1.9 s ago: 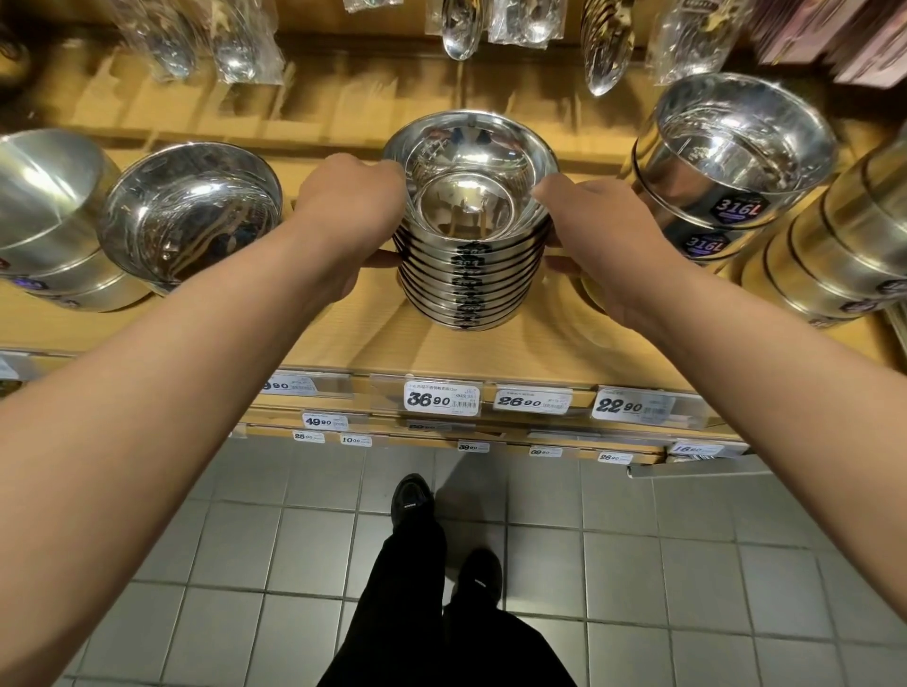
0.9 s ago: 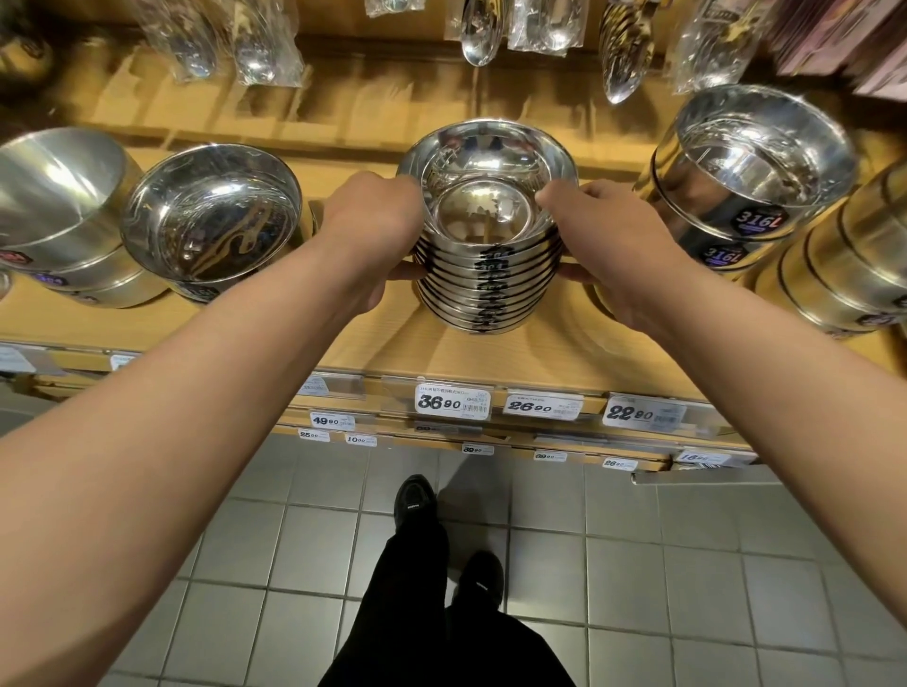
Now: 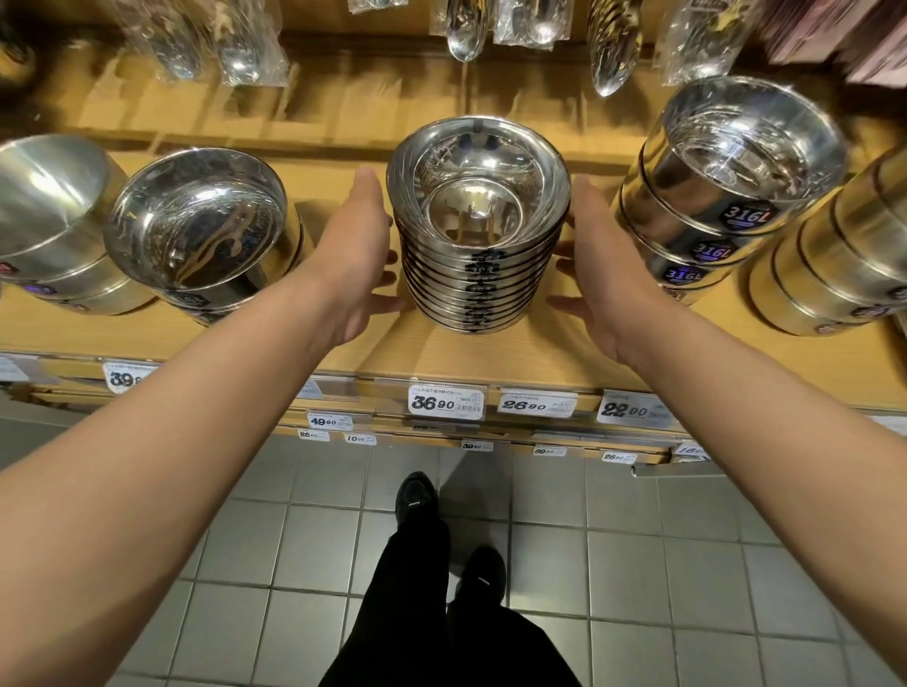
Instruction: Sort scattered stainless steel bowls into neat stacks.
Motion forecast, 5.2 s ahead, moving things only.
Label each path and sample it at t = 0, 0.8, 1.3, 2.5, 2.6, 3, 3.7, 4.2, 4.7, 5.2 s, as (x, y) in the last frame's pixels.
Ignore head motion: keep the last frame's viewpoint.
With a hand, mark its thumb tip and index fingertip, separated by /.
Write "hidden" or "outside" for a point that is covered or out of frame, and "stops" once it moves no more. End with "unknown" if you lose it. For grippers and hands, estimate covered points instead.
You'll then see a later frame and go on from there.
tall stack of shallow polished steel bowls: (478, 221) (478, 220) (477, 218) (463, 202) stops
stack of three polished steel bowls: (207, 235) (207, 235) (207, 235) (207, 235) (207, 235) (207, 235) (207, 235) (207, 235) (207, 235) (218, 142)
left hand: (369, 169)/(415, 219) (380, 179)/(426, 232) (396, 178)/(438, 214) (373, 270)/(391, 283) (378, 294)/(398, 303) (473, 336)/(487, 346) outside outside (106, 243)/(164, 251) (161, 144)/(212, 156)
right hand: (575, 173)/(530, 206) (567, 193)/(525, 203) (564, 194)/(525, 203) (617, 292)/(581, 308) (693, 337)/(651, 348) outside/(862, 454) (474, 404)/(428, 390) (358, 298)/(336, 306) (300, 229)/(332, 232) (305, 146)/(293, 166)

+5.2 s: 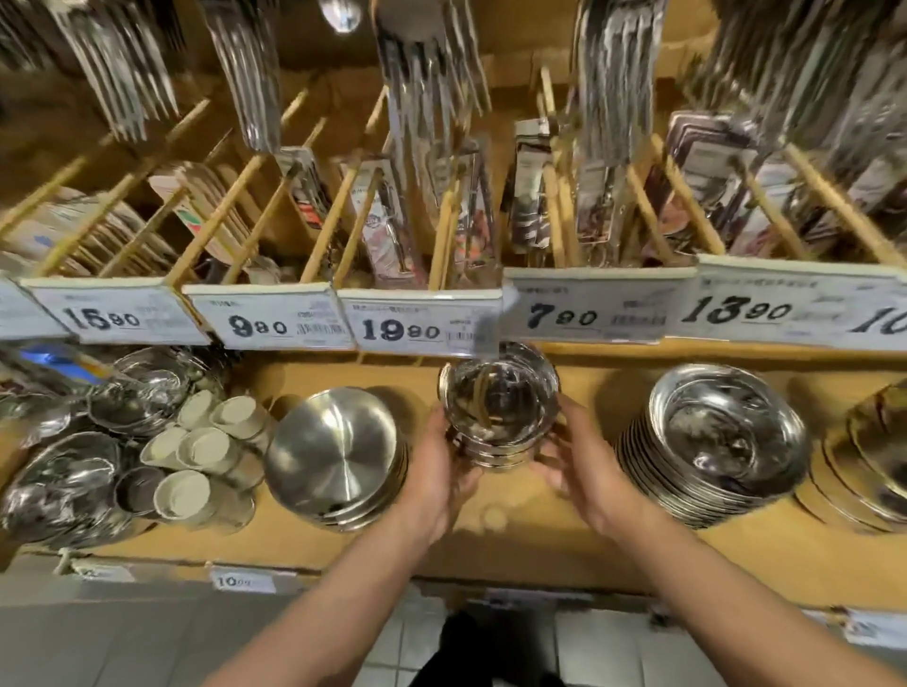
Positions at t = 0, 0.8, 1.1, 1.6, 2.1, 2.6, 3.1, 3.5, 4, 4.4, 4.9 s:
stack of three polished steel bowls: (497, 404) (491, 372) (491, 372) (491, 372) (491, 372) (491, 372) (491, 372) (491, 372) (487, 342) (427, 353) (350, 373)
stack of three wide brushed steel bowls: (336, 458) (336, 458) (336, 458) (376, 466) (511, 500) (491, 486) (492, 457) stops
left hand: (444, 403)/(486, 411) (270, 434)/(301, 426) (237, 470)/(253, 447) (312, 459)/(341, 464) (444, 485)/(475, 499) (429, 490)/(451, 495) (430, 459)/(455, 461) (413, 371)/(429, 380) (442, 324)/(472, 349) (383, 334)/(411, 340) (310, 370)/(334, 373)
right hand: (554, 395)/(529, 402) (473, 456)/(469, 458) (418, 445)/(422, 443) (437, 447)/(415, 452) (586, 490)/(551, 493) (560, 467)/(533, 470) (558, 439)/(527, 449) (572, 368)/(551, 381) (551, 323)/(529, 337) (493, 331)/(480, 336) (417, 335)/(404, 350)

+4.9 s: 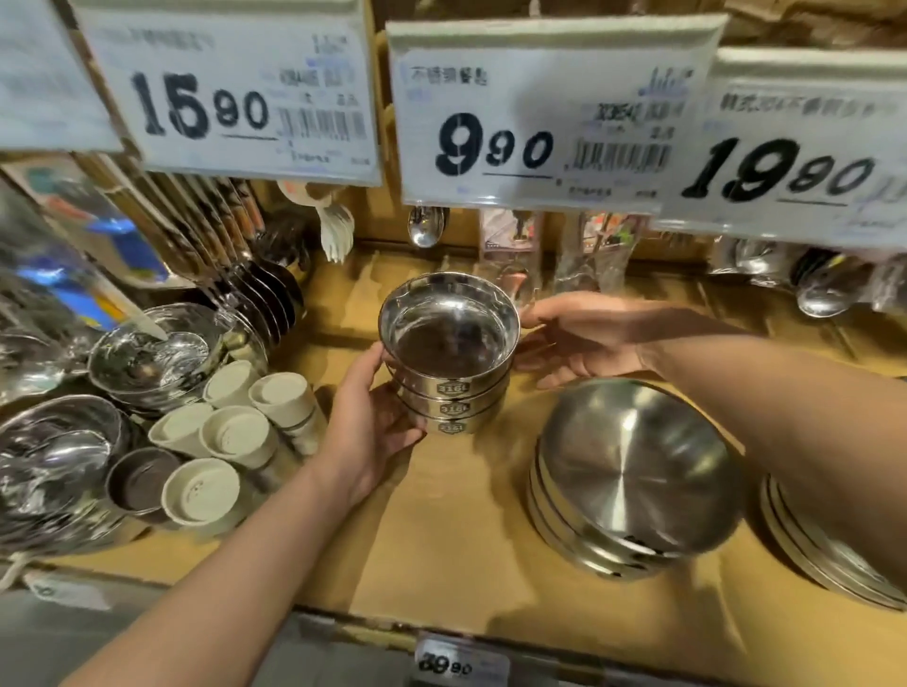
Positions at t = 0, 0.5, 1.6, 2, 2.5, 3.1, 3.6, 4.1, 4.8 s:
stack of three polished steel bowls: (448, 350) (386, 403) (406, 423) (410, 421) (416, 430) stops
left hand: (387, 345)/(418, 352) (304, 398)/(359, 396) (323, 419)/(367, 420) (322, 431)/(370, 426) (551, 514)/(546, 498) (583, 571)/(608, 582) (869, 602)/(899, 627) (875, 560)/outside outside
right hand: (518, 320)/(500, 336) (465, 382)/(433, 393) (476, 409)/(447, 401) (489, 425)/(452, 418) (772, 542)/(736, 527) (823, 599)/(782, 563) outside outside outside

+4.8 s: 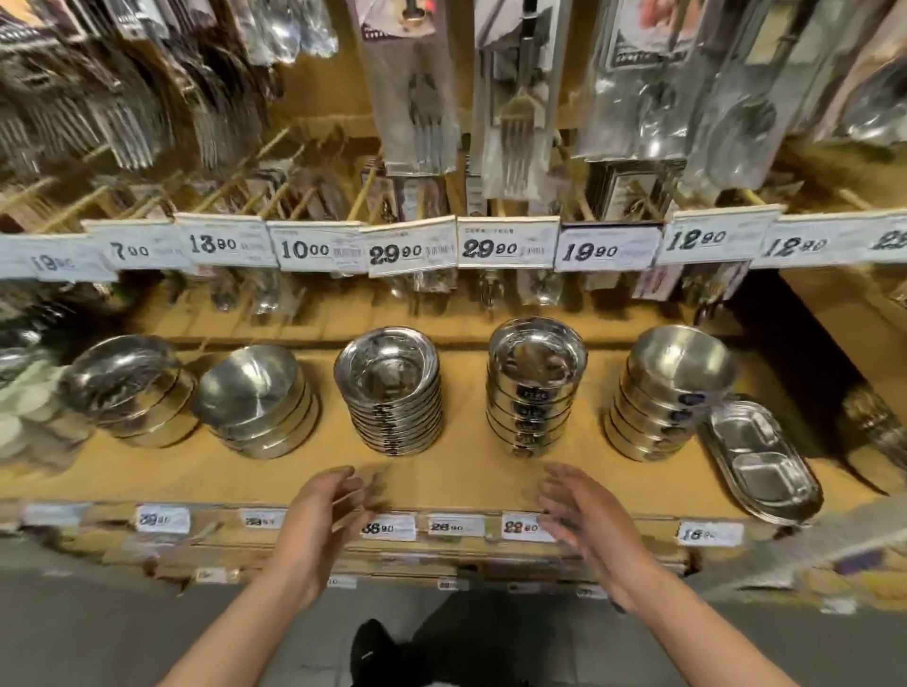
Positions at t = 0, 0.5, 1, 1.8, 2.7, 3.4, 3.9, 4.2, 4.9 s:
tall stack of shallow polished steel bowls: (390, 388) (390, 388) (391, 380) (386, 397) (340, 431) (324, 431) stops
left hand: (346, 472)/(359, 473) (328, 445)/(344, 448) (333, 365)/(358, 369) (339, 387)/(363, 382) (283, 418)/(313, 412) (270, 441)/(292, 439) (295, 477)/(314, 475) (305, 488)/(319, 493) (585, 448)/(589, 452)
right hand: (561, 474)/(543, 465) (474, 441)/(467, 428) (444, 364)/(426, 350) (436, 376)/(411, 374) (389, 402)/(385, 399) (399, 407)/(408, 404) (501, 446)/(493, 437) (530, 451)/(515, 442) (725, 443)/(697, 444)

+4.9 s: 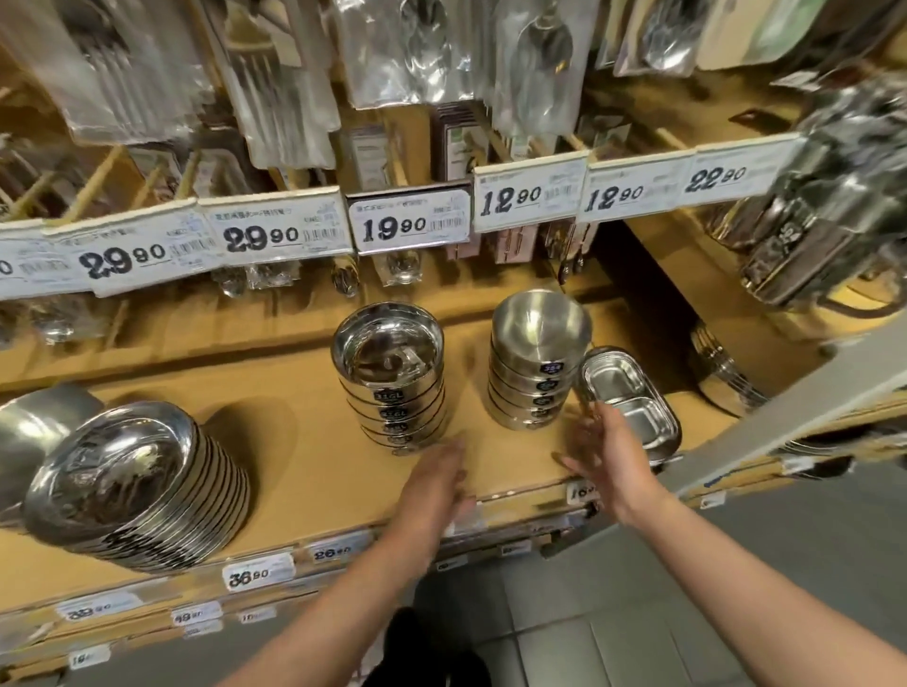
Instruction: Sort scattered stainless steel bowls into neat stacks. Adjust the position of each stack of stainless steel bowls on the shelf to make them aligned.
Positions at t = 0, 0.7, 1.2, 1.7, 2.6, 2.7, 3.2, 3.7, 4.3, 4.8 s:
stack of small brushed steel bowls: (537, 357) (536, 352) (551, 380) (462, 474) (293, 459) (292, 455) (291, 441) stops
left hand: (459, 441)/(467, 441) (491, 343)/(518, 342) (498, 375)/(522, 367) (393, 476)/(418, 453) (227, 468)/(280, 449) (229, 468)/(282, 451) (235, 465)/(280, 444) (203, 562)/(233, 555) (36, 522)/(83, 508) (49, 478)/(110, 469)
right hand: (594, 403)/(571, 408) (581, 329)/(549, 335) (597, 360)/(553, 360) (512, 435)/(473, 434) (347, 427)/(325, 413) (345, 430)/(323, 416) (341, 429)/(325, 420) (354, 490)/(347, 483) (209, 498)/(232, 473) (158, 500)/(184, 467)

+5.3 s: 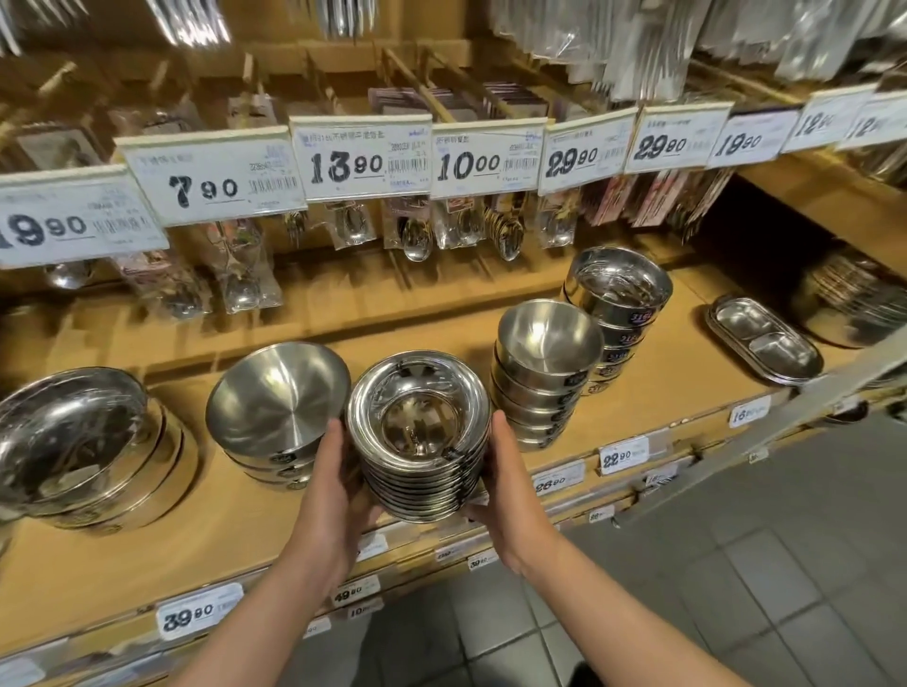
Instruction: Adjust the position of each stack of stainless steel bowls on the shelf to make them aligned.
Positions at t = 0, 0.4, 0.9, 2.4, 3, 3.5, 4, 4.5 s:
tall stack of shallow polished steel bowls: (419, 432) (418, 441) (444, 475) (755, 355) (690, 320) stops
left hand: (342, 419)/(379, 418) (344, 417)/(387, 419) (353, 456)/(394, 443) (729, 313)/(729, 326) (679, 287)/(678, 295) (666, 417)/(680, 407) (485, 419)/(494, 414) (484, 358)/(506, 364)
right hand: (494, 412)/(451, 409) (494, 411)/(456, 401) (544, 448)/(497, 430) (864, 326)/(798, 323) (755, 309)/(719, 307) (744, 391)/(719, 394) (608, 361)/(583, 365) (574, 349)/(546, 360)

